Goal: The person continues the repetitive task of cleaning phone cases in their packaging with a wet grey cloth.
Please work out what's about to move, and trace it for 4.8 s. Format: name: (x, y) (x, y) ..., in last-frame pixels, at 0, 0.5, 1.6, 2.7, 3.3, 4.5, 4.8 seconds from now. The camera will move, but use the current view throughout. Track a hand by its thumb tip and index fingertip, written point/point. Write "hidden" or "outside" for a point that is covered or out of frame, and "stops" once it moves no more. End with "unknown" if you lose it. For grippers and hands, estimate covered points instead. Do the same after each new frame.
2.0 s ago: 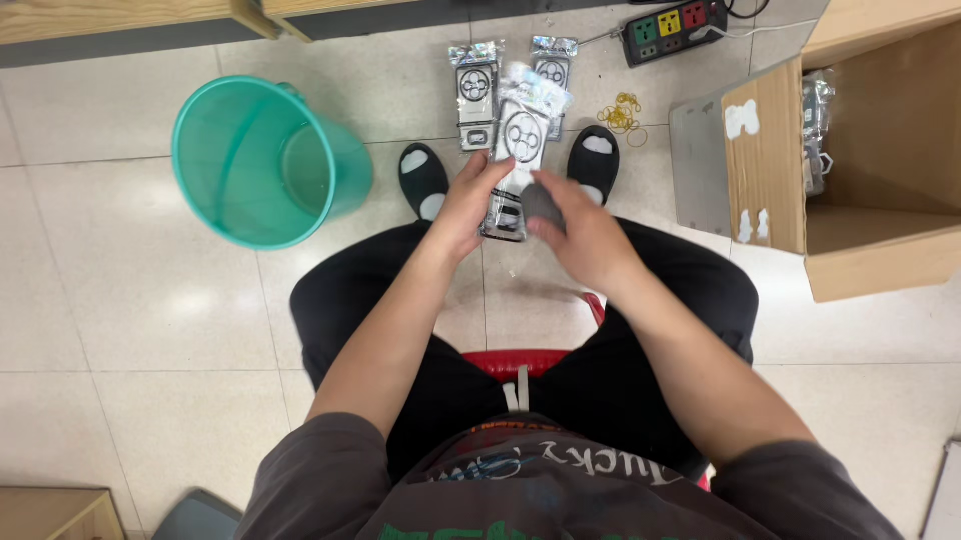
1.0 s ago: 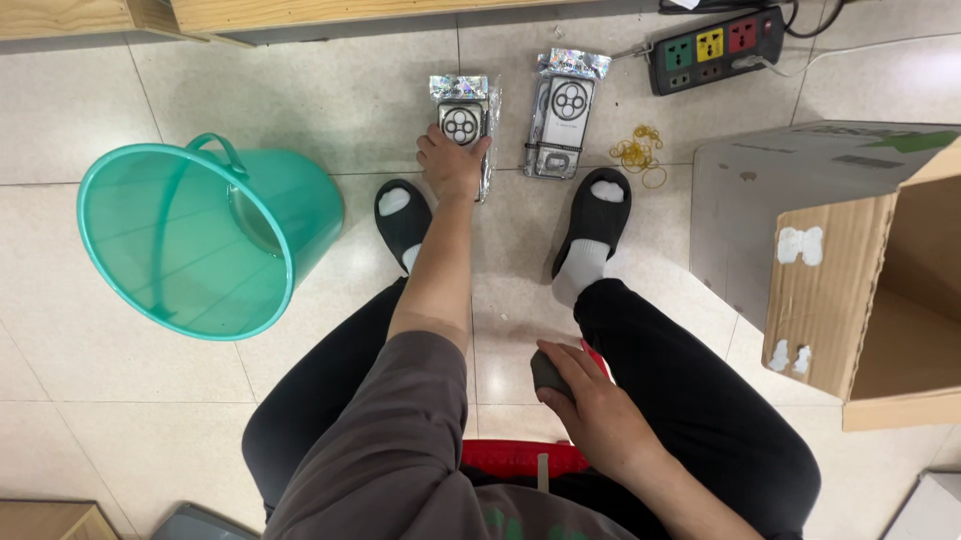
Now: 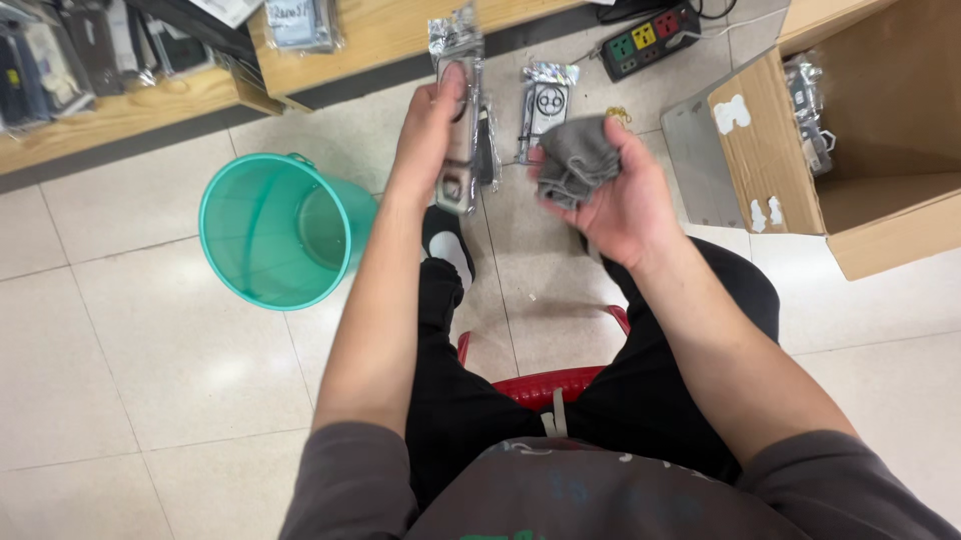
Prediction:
clear phone case in holographic packet: (458, 112) (525, 201) (534, 199) (515, 167) (540, 167) (515, 202) (526, 210)
grey cloth: (577, 160) (563, 118) (555, 113) (616, 93) (648, 86) (538, 209) (544, 241)
left hand: (457, 78)/(464, 101) (519, 164)/(516, 132) (534, 137)/(543, 126) (518, 155)/(525, 130) (517, 159)/(531, 124) (483, 175)/(525, 178) (500, 181)/(532, 203)
right hand: (612, 129)/(551, 141) (594, 101)/(584, 106) (610, 97)/(576, 92) (607, 110)/(617, 75) (652, 84)/(655, 57) (542, 235)/(543, 191) (554, 235)/(555, 201)

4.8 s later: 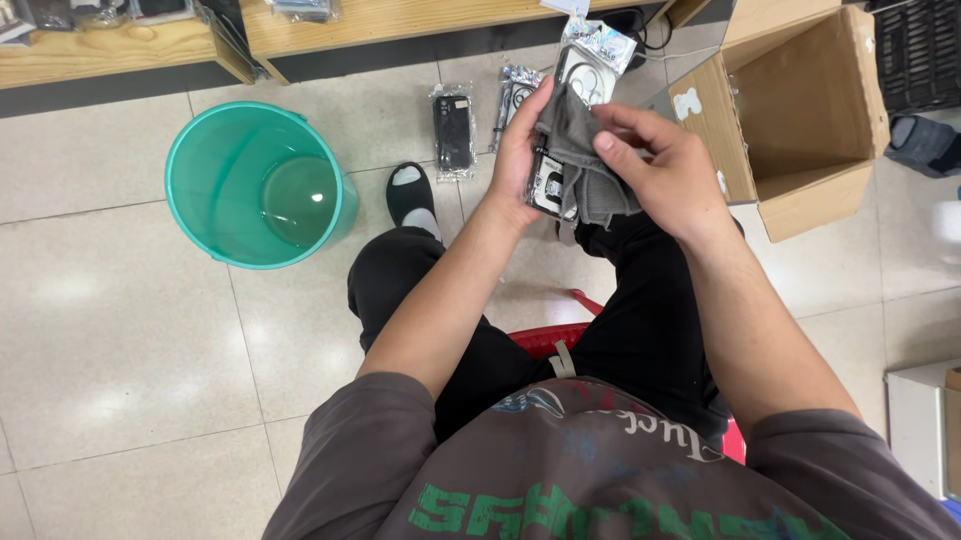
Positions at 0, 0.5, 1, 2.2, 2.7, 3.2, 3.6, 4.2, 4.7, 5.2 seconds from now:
clear phone case in holographic packet: (574, 123) (574, 132) (579, 132) (567, 150) (547, 129) (524, 118) (525, 126) (572, 140) (572, 150) (568, 154)
grey cloth: (586, 158) (595, 164) (655, 125) (560, 106) (559, 109) (524, 105) (530, 107) (590, 94) (631, 87) (555, 85)
left hand: (555, 89)/(582, 115) (570, 100)/(592, 115) (571, 100)/(592, 104) (520, 98)/(597, 86) (502, 84)/(583, 62) (475, 88)/(554, 59) (475, 82)/(572, 58) (576, 95)/(596, 72) (545, 99)/(572, 94) (535, 91)/(579, 76)
right hand: (602, 148)/(599, 119) (591, 181)/(603, 118) (728, 83)/(718, 96) (576, 123)/(575, 56) (537, 144)/(525, 75) (522, 132)/(535, 68) (518, 135)/(533, 68) (612, 48)/(633, 53) (672, 40)/(649, 40) (547, 85)/(536, 83)

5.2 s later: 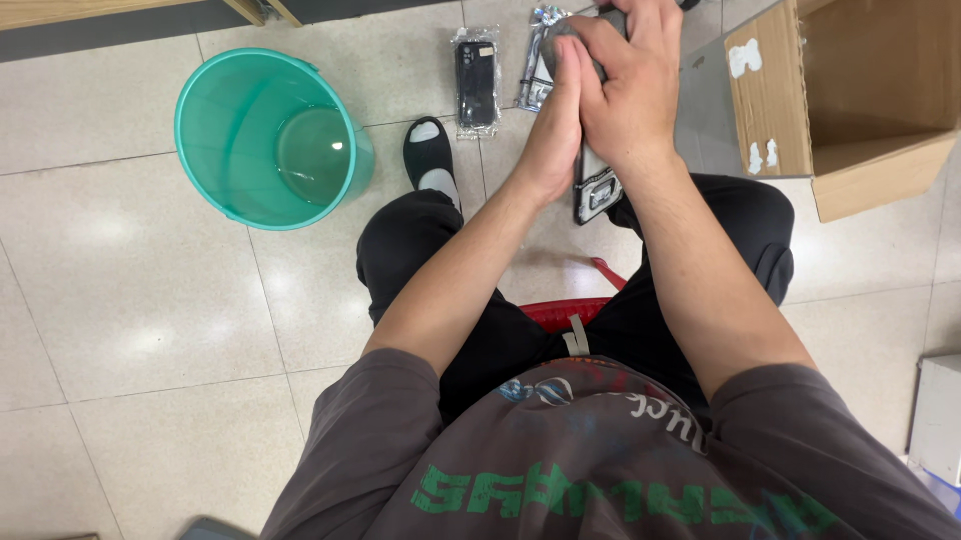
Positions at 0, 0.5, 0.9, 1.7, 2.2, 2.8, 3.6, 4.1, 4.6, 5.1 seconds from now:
clear phone case in holographic packet: (598, 123) (620, 136) (611, 147) (621, 134) (621, 135) (605, 160) (599, 167) (593, 142) (607, 146) (591, 141)
grey cloth: (589, 42) (693, 61) (614, 45) (707, 76) (709, 65) (632, 62) (652, 87) (694, 94) (644, 66) (674, 92)
left hand: (565, 49)/(618, 28) (645, 87)/(662, 71) (605, 68)/(621, 47) (631, 74)/(636, 72) (622, 71)/(602, 115) (640, 101)/(631, 127) (628, 90)/(624, 111) (603, 60)/(594, 90) (630, 84)/(641, 76) (623, 69)/(632, 74)
right hand: (579, 42)/(567, 38) (717, 11)/(663, 45) (647, 38)/outside (737, 24)/(688, 6) (777, 17)/(719, 5) (675, 43)/(641, 89) (638, 97)/(632, 74) (680, 108)/(675, 70) (652, 77)/(630, 63) (657, 103)/(660, 92)

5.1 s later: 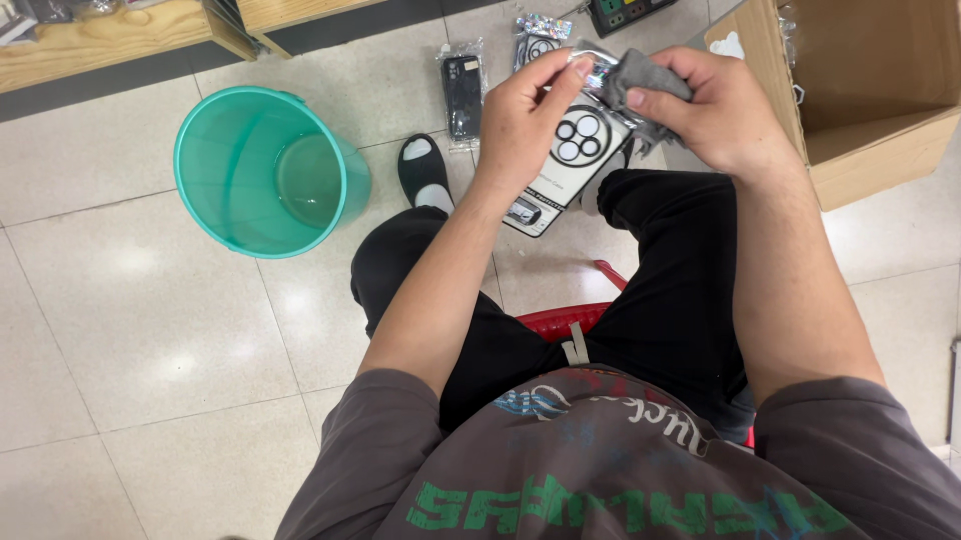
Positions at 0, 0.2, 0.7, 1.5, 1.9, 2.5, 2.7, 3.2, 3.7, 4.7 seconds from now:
clear phone case in holographic packet: (565, 150) (586, 151) (613, 134) (590, 132) (587, 137) (536, 101) (523, 95) (572, 105) (540, 177) (518, 197)
grey cloth: (649, 93) (671, 90) (738, 33) (626, 82) (602, 49) (555, 182) (575, 209) (702, 179) (657, 171) (636, 155)
left hand: (589, 77)/(601, 79) (593, 73)/(618, 84) (591, 74)/(642, 65) (581, 69)/(612, 62) (549, 53)/(604, 41) (477, 38)/(531, 35) (458, 28)/(511, 29) (552, 64)/(561, 57) (535, 157)/(538, 151) (491, 138)/(536, 173)
right hand: (632, 105)/(635, 94) (654, 90)/(659, 86) outside (619, 90)/(622, 47) (602, 87)/(598, 39) (579, 201)/(538, 190) (586, 229)/(556, 219) (744, 147)/(714, 142) (694, 156)/(648, 132) (674, 180)/(672, 141)

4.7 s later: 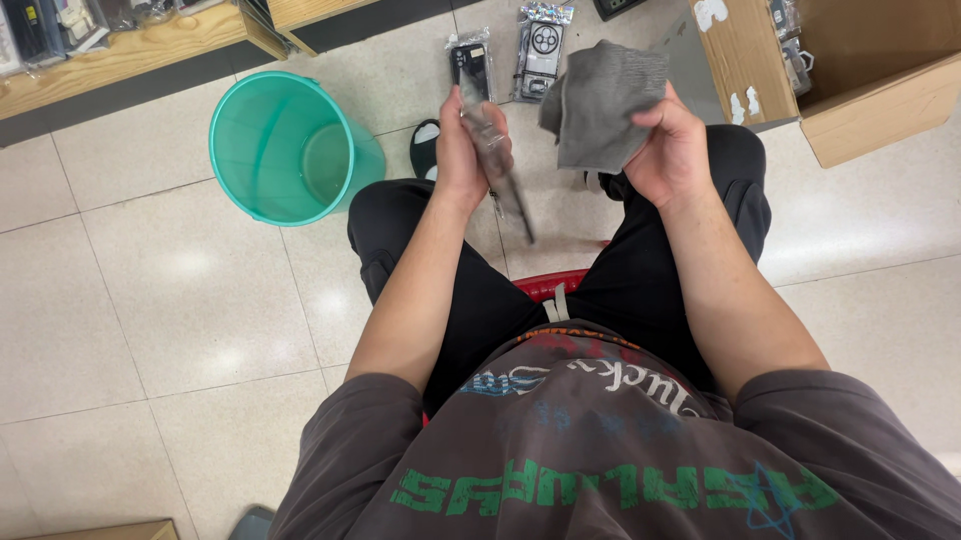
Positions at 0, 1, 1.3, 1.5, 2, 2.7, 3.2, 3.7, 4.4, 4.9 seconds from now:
clear phone case in holographic packet: (493, 150) (516, 190) (515, 195) (511, 190) (504, 187) (490, 185) (505, 191) (501, 205) (471, 250) (519, 266)
grey cloth: (604, 105) (597, 126) (594, 139) (590, 134) (562, 127) (569, 136) (573, 130) (574, 141) (561, 184) (590, 163)
left hand: (464, 94)/(508, 126) (557, 139)/(550, 141) (553, 143)/(541, 147) (542, 134)/(530, 136) (523, 124)/(509, 124) (525, 117)/(512, 110) (545, 138)/(533, 93) (545, 149)/(548, 123) (528, 174)/(524, 152) (454, 202)/(519, 217)
right hand: (640, 126)/(637, 89) (631, 138)/(601, 112) (633, 139)/(600, 125) (626, 131)/(610, 121) (584, 141)/(587, 120) (583, 148)/(590, 98) (595, 133)/(617, 68) (597, 164)/(604, 79) (595, 195)/(596, 172) (628, 141)/(593, 154)

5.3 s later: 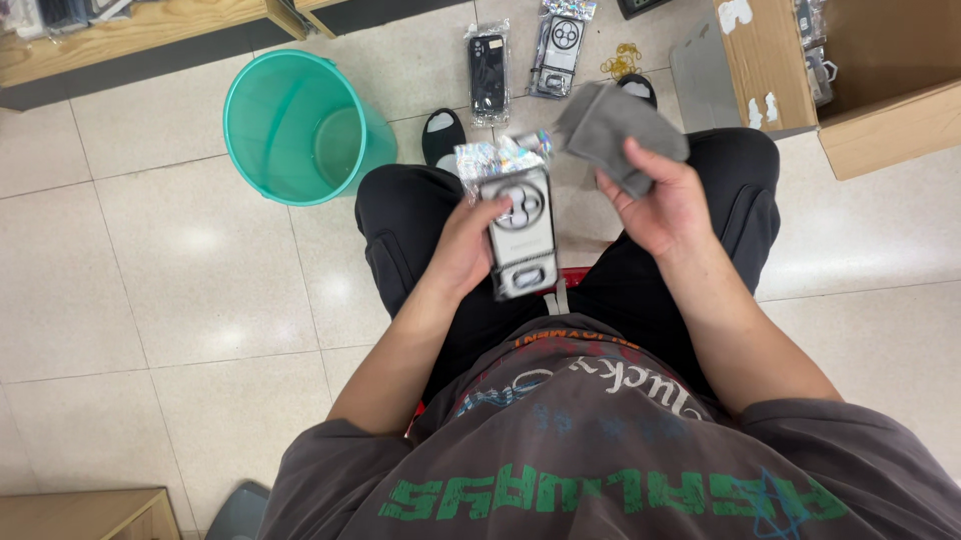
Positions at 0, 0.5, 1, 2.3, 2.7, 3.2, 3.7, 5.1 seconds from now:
clear phone case in holographic packet: (517, 219) (551, 206) (542, 217) (532, 201) (519, 180) (499, 166) (505, 158) (518, 177)
grey cloth: (619, 135) (577, 137) (538, 150) (557, 160) (532, 226) (527, 161) (536, 126) (519, 131)
left hand: (512, 207)/(515, 191) (499, 161)/(553, 151) (486, 157)/(543, 145) (522, 180)/(521, 165) (508, 170)/(509, 160) (464, 167)/(506, 151) (472, 163)/(505, 146) (431, 157)/(506, 135)
right hand: (639, 148)/(627, 139) (564, 166)/(574, 115) (526, 187)/(524, 139) (555, 203)/(546, 150) (532, 282)/(516, 234) (528, 234)/(507, 171) (533, 191)/(510, 126) (508, 184)/(496, 122)

